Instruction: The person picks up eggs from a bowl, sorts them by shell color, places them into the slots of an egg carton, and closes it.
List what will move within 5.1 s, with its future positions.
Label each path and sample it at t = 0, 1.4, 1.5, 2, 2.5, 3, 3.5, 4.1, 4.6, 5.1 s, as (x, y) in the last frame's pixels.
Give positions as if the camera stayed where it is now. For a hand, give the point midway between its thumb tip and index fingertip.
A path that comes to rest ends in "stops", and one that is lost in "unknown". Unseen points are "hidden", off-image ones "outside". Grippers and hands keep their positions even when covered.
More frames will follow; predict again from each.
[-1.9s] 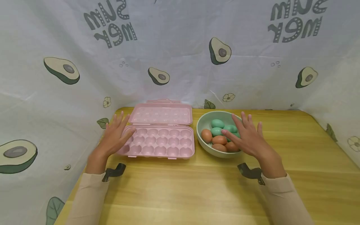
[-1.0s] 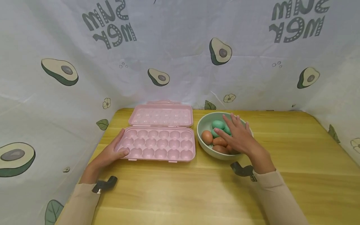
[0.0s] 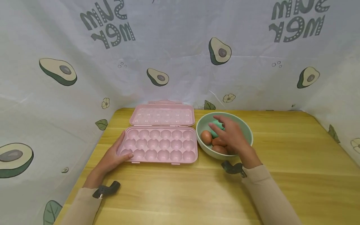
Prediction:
brown egg: (206, 137) (206, 138) (206, 138) (207, 137) (207, 137) (206, 135) (206, 133) (207, 131) (206, 130) (202, 128)
right hand: (218, 121) (211, 137) (211, 137) (211, 138) (211, 137) (211, 134) (213, 132) (213, 129) (212, 127) (210, 125)

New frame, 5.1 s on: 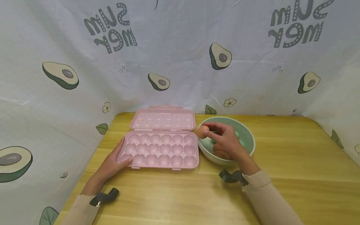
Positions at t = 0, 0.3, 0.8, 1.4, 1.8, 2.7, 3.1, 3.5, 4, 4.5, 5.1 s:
brown egg: (203, 132) (197, 134) (193, 138) (192, 142) (192, 144) (191, 148) stops
right hand: (211, 128) (205, 132) (199, 136) (198, 140) (197, 142) (196, 146) (196, 145) (196, 145) (196, 146) (203, 139) (215, 134)

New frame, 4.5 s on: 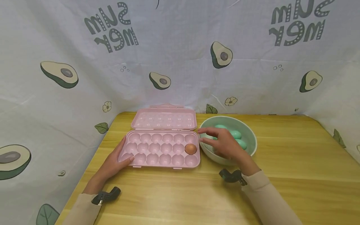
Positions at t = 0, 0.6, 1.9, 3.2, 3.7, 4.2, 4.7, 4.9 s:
brown egg: (225, 145) (225, 145) (225, 145) (219, 146) (217, 145) (215, 145) stops
right hand: (205, 138) (218, 133) (230, 140) (224, 146) (222, 145) (220, 145) stops

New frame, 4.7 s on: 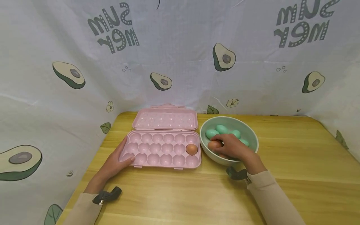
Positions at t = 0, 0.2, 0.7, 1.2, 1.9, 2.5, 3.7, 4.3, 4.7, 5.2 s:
brown egg: (215, 145) (215, 145) (216, 143) (215, 142) (215, 138) (215, 136) (210, 134) (207, 131) (203, 131) (197, 133)
right hand: (220, 148) (220, 147) (220, 145) (220, 143) (219, 138) (218, 137) (215, 134) (213, 131) (209, 130) (204, 132)

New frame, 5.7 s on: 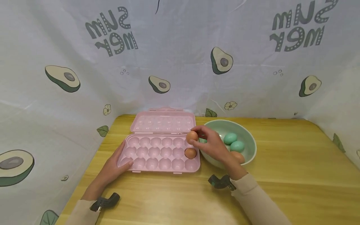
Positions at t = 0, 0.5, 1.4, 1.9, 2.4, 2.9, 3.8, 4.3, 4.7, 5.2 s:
brown egg: (192, 137) (185, 139) (182, 143) (181, 147) (180, 149) (179, 149) stops
right hand: (198, 136) (190, 139) (188, 143) (186, 147) (185, 148) (185, 148) (185, 148) (185, 149) (186, 148) (192, 142)

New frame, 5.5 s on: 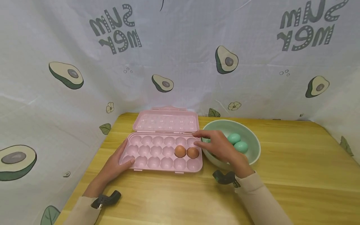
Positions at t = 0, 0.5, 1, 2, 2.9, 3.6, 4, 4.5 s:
right hand: (200, 140) (209, 142) (220, 146) (227, 155) (225, 158) stops

